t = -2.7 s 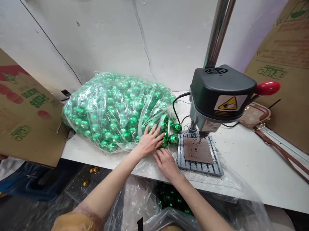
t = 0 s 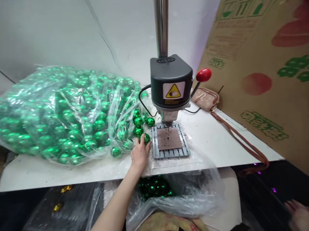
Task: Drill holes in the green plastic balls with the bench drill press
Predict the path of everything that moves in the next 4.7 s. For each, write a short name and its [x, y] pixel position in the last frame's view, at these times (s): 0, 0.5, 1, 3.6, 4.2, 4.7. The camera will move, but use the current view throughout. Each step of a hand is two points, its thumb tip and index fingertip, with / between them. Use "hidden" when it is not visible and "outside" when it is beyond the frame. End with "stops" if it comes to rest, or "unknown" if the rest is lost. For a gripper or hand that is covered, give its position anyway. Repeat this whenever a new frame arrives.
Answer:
drill press lever with red knob: [203, 75] [203, 75] [203, 75] hidden [202, 85] [207, 104]
shiny green plastic ball: [146, 138] [148, 143] [155, 143] [168, 135] stops
left hand: [148, 141]/[144, 135] [143, 139]/[145, 136] [151, 139]/[151, 139] [173, 138]/[165, 129] [174, 141]/[168, 131] [174, 141]/[168, 131]

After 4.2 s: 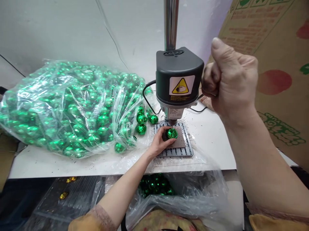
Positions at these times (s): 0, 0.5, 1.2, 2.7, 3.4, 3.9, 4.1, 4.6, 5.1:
drill press lever with red knob: [212, 80] [218, 101] [218, 118] [217, 94] stops
shiny green plastic ball: [141, 119] [141, 119] [141, 119] [141, 119] [141, 119] [143, 130] [155, 132] [159, 130] [168, 131]
left hand: [177, 140]/[170, 129] [176, 140]/[171, 129] [177, 140]/[171, 129] [175, 140]/[168, 131] [145, 134]/[149, 131] [148, 130]/[146, 126] [150, 126]/[152, 126] [160, 127]/[156, 123] [171, 131]/[166, 125]
right hand: [213, 31]/[223, 80] [219, 72]/[217, 113] [213, 102]/[226, 127] [207, 66]/[218, 97] [208, 61]/[219, 95] [209, 58]/[219, 95] [212, 61]/[218, 95] [216, 62]/[218, 96] [214, 58]/[225, 97]

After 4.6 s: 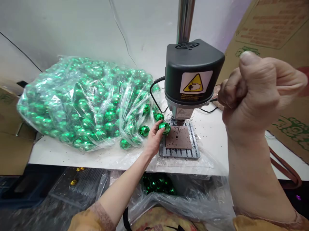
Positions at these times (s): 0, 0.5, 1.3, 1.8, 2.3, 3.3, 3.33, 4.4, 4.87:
drill press lever with red knob: [234, 92] [234, 93] [234, 94] [234, 96] [233, 114] [226, 129] [226, 129] [232, 98] [231, 98]
shiny green plastic ball: [165, 128] [175, 130] [179, 134] [179, 134] [179, 134] [179, 134] [179, 134] hidden hidden
left hand: [166, 126]/[162, 121] [177, 131]/[172, 124] [182, 141]/[177, 128] [183, 139]/[177, 129] [182, 139]/[177, 129] [182, 139]/[177, 129] [182, 139]/[177, 129] [169, 177]/[169, 169] [146, 134]/[147, 127]
right hand: [241, 54]/[238, 96] [240, 49]/[248, 97] [246, 45]/[247, 98] [237, 61]/[247, 102] [236, 91]/[230, 123] [222, 118]/[237, 137] [221, 118]/[237, 138] [236, 62]/[238, 103] [237, 56]/[238, 104]

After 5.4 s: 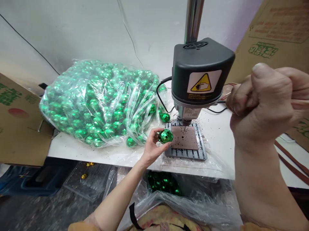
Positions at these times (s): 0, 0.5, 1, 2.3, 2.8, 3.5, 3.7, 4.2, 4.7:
drill press lever with red knob: [242, 99] [245, 99] [247, 97] [245, 110] [240, 120] [236, 128] [233, 132] [244, 98] [244, 98]
shiny green plastic ball: [166, 136] [170, 140] [179, 131] [185, 134] [185, 134] [185, 133] [185, 134] [182, 169] hidden
left hand: [173, 142]/[163, 131] [169, 135]/[166, 131] [182, 133]/[174, 126] [190, 140]/[182, 128] [189, 140]/[181, 129] [189, 140]/[181, 129] [189, 140]/[181, 129] [187, 178]/[180, 163] [168, 121]/[167, 117]
right hand: [250, 59]/[250, 106] [249, 61]/[247, 105] [251, 59]/[249, 107] [245, 87]/[242, 123] [238, 105]/[248, 133] [228, 119]/[245, 141] [226, 121]/[241, 144] [244, 67]/[245, 106] [247, 68]/[245, 108]

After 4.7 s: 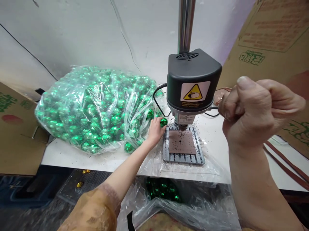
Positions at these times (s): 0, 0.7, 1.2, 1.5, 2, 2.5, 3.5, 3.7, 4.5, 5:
drill press lever with red knob: [234, 106] [235, 106] [236, 106] [236, 106] [236, 105] [236, 98] [230, 130] [229, 132] [235, 105] [232, 107]
shiny green plastic ball: [163, 122] [171, 134] [173, 134] [177, 135] [178, 136] [182, 138] [182, 138] [182, 138] [180, 164] hidden
left hand: [166, 125]/[165, 121] [173, 136]/[170, 127] [176, 135]/[170, 129] [181, 138]/[174, 130] [181, 139]/[175, 131] [185, 144]/[179, 133] [186, 144]/[179, 133] [186, 144]/[179, 133] [186, 170]/[178, 159] [155, 123]/[160, 121]
right hand: [235, 79]/[236, 115] [237, 80]/[233, 117] [240, 79]/[231, 117] [237, 82]/[230, 117] [235, 79]/[236, 117] [233, 69]/[235, 107] [224, 119]/[245, 141] [222, 123]/[242, 145] [230, 79]/[235, 113] [235, 81]/[237, 117]

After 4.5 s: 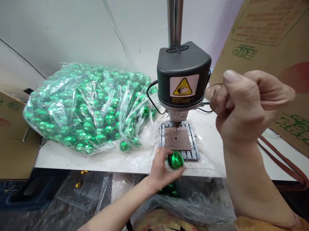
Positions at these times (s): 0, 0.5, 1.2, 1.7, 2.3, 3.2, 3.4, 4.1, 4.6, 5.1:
drill press lever with red knob: [225, 100] [222, 102] [223, 105] [223, 105] [224, 105] [224, 104] [223, 112] [221, 124] [220, 129] [223, 99]
shiny green plastic ball: [145, 111] [143, 112] [147, 118] [161, 129] [172, 131] [178, 135] [177, 135] [176, 135] stops
left hand: [182, 166]/[174, 155] [151, 121]/[155, 118] [151, 116]/[148, 112] [162, 124]/[160, 122] [174, 131]/[166, 127] [182, 141]/[174, 130] [182, 142]/[174, 131] [182, 141]/[174, 131] [183, 142]/[174, 131] [181, 140]/[171, 131]
right hand: [220, 72]/[226, 108] [224, 74]/[228, 111] [226, 80]/[223, 114] [225, 80]/[224, 114] [228, 81]/[222, 116] [224, 83]/[224, 118] [221, 92]/[232, 122] [219, 115]/[234, 135] [214, 124]/[228, 141] [222, 72]/[226, 107]

